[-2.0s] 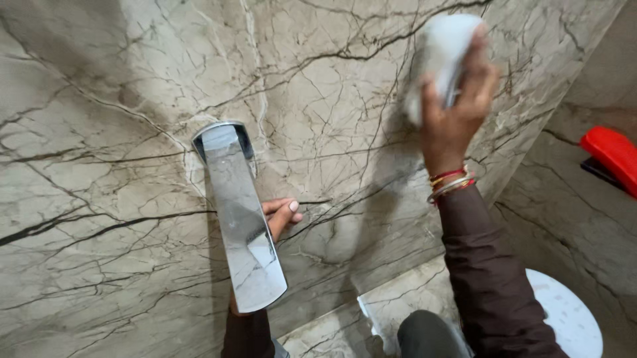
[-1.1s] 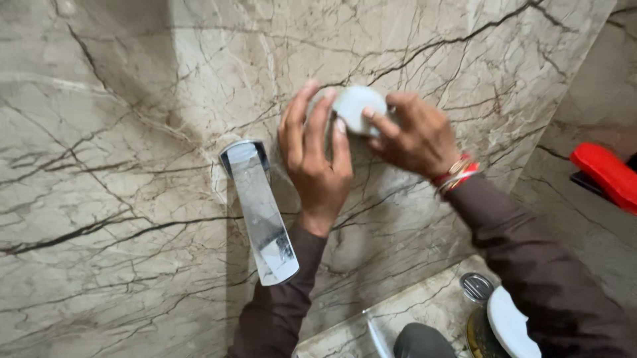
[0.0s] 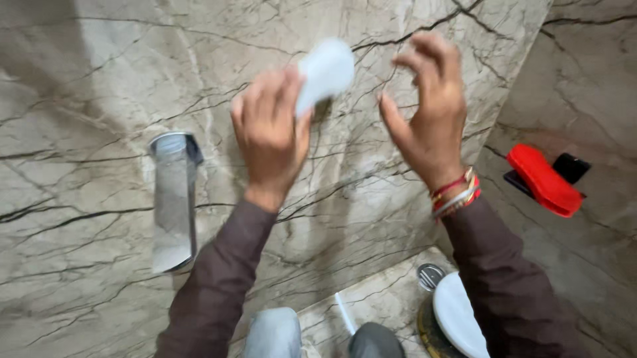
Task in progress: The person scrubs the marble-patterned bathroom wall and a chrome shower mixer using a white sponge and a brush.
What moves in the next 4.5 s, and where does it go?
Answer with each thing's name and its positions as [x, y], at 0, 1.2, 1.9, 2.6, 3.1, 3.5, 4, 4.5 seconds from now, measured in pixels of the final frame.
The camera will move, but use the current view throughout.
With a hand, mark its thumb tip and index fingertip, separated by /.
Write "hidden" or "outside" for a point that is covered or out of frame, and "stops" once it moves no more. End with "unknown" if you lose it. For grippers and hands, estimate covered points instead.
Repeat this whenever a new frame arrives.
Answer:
white scrub brush: [314, 82] [340, 200] [347, 201] [344, 278] [342, 282] [350, 309] [366, 295] [386, 277]
left hand: [306, 108]/[296, 70] [337, 214]/[342, 196] [337, 226]/[337, 210] [339, 295]/[342, 280] [337, 302]/[337, 287] [344, 315]/[351, 304] [361, 299]/[365, 293] [381, 276]/[385, 269]
right hand: [380, 94]/[397, 58] [400, 191]/[404, 165] [389, 248]/[399, 213] [407, 256]/[408, 240] [411, 257]/[410, 240] [414, 258]/[411, 242] [416, 291]/[414, 268] [427, 270]/[426, 254]

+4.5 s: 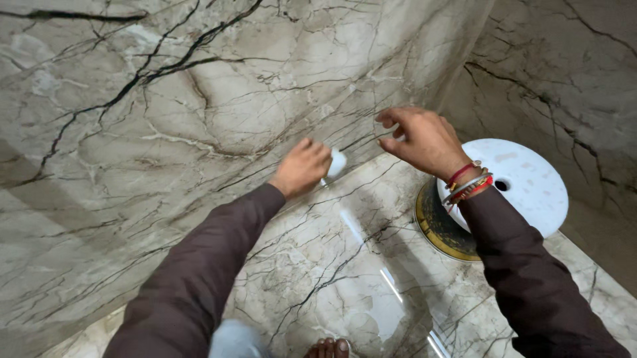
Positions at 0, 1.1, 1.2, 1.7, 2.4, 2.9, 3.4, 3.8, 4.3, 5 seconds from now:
white scrub brush: [330, 163] [336, 83] [346, 47] [342, 137] outside [363, 32] [355, 145] [372, 116] [373, 125] [370, 151]
left hand: [324, 162]/[328, 153] [338, 103]/[340, 67] [344, 84]/[342, 40] [331, 162]/[325, 141] [264, 19]/outside [261, 1]/outside [322, 106]/[326, 88] [340, 133]/[342, 115] [334, 148]/[345, 127] [342, 163]/[357, 141]
right hand: [383, 143]/[381, 121] [345, 131]/[344, 109] [359, 102]/[358, 78] [338, 135]/[354, 130] outside [349, 42]/[388, 5] [347, 147]/[368, 140] [354, 137]/[368, 133] [365, 141]/[366, 149] [350, 173]/[348, 180]

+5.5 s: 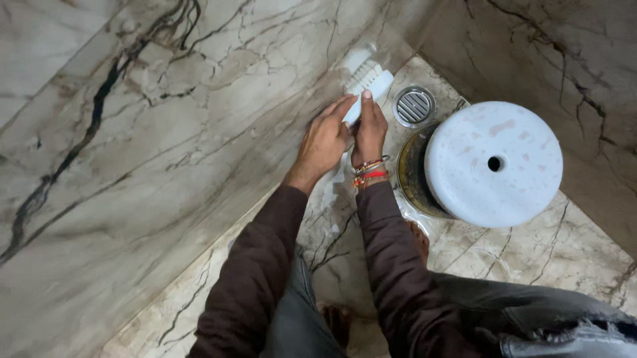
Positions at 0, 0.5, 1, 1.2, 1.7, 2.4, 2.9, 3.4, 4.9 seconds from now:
white scrub brush: [367, 92] [356, 117] [347, 128] [395, 74] [385, 80] [417, 32] [416, 15] [421, 18] outside
left hand: [338, 127]/[353, 98] [346, 126]/[356, 100] [365, 122]/[372, 88] [369, 119]/[376, 84] [366, 114]/[375, 83] [367, 103]/[370, 71] [365, 75]/[362, 42] [360, 69]/[356, 34] [358, 45]/outside
right hand: [366, 104]/[354, 112] [345, 128]/[338, 131] [334, 130]/[321, 130] [396, 81]/[383, 83] [396, 66]/[382, 72] [421, 35]/[408, 36] [426, 4]/[406, 19] [434, 2]/[415, 9] outside

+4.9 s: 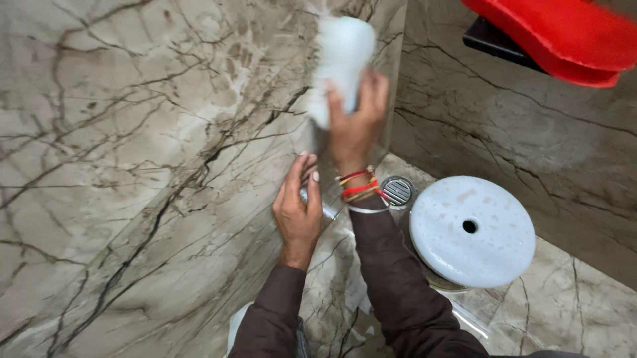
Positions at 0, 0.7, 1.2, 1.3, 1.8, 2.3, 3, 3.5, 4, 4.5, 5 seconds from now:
white scrub brush: [340, 68] [386, 68] [356, 52] [352, 45] outside outside outside outside [142, 99] outside outside
left hand: [312, 174]/[302, 150] [321, 181]/[310, 155] [249, 129]/[225, 102] [237, 128]/[210, 100] [120, 173]/[51, 152] [64, 213]/[19, 196] [70, 188]/[22, 175] [71, 178]/[16, 167] [165, 131]/[135, 72] outside outside
right hand: [339, 88]/[362, 80] [380, 62]/[377, 66] [343, 56]/[345, 47] [340, 40]/[341, 34] outside [253, 10]/outside outside outside [195, 123]/[135, 39] outside [206, 12]/outside

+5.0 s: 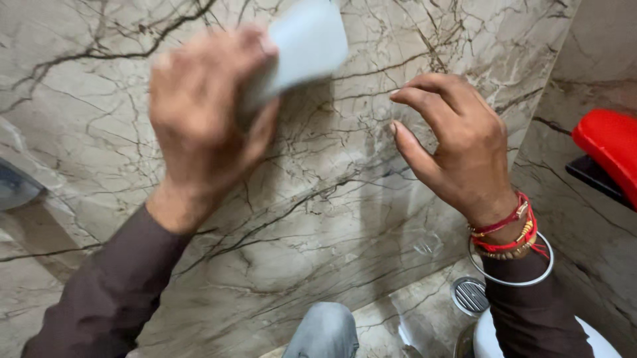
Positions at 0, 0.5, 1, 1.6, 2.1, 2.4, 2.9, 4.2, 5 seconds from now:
white scrub brush: [291, 55] [313, 76] [367, 215] [373, 183] [383, 182] [384, 164] [391, 207] [488, 137] [426, 237]
left hand: [272, 101]/[266, 68] [300, 105]/[291, 76] [354, 228]/[374, 210] [361, 205]/[374, 186] [377, 199]/[380, 178] [375, 191]/[382, 166] [382, 253]/[379, 242] [385, 264]/[381, 248] [403, 284]/[406, 278]
right hand: [397, 126]/[399, 98] [403, 131]/[410, 110] [404, 151]/[406, 129] [433, 187]/[428, 172] [392, 207]/[394, 160] [392, 183]/[409, 142] [393, 222]/[415, 188] [460, 158]/[491, 145] [415, 253]/[436, 228]

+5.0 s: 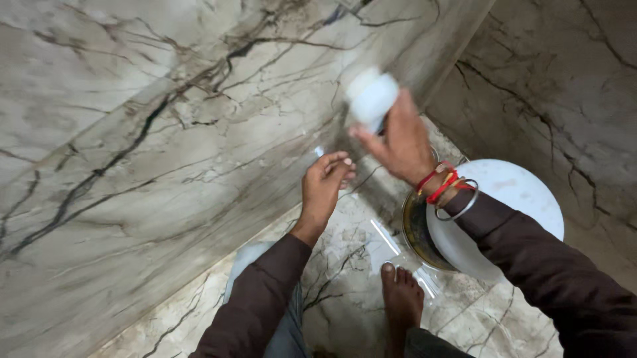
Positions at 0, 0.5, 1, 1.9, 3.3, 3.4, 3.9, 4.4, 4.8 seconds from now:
white scrub brush: [372, 101] [389, 88] [438, 1] [343, 87] [472, 65] [496, 42] [484, 59] [464, 81] [434, 95]
yellow-black bucket with white round top: [485, 219] [485, 219] [485, 219] [485, 219] [485, 219] [485, 219] [485, 219] [516, 249] [511, 302]
left hand: [346, 162]/[348, 155] [339, 161]/[338, 152] [328, 159]/[327, 148] [340, 155]/[336, 143] [408, 137]/[405, 127] [405, 137]/[402, 128] [421, 168]/[415, 160] [470, 261]/[464, 222] [447, 266]/[443, 251]
right hand: [360, 124]/[384, 88] [373, 110]/[396, 79] [410, 34]/[437, 2] [358, 110]/[368, 69] [471, 88]/[475, 48] [494, 76]/[508, 37] [481, 92]/[490, 58] [466, 103]/[467, 73] [440, 115]/[443, 94]

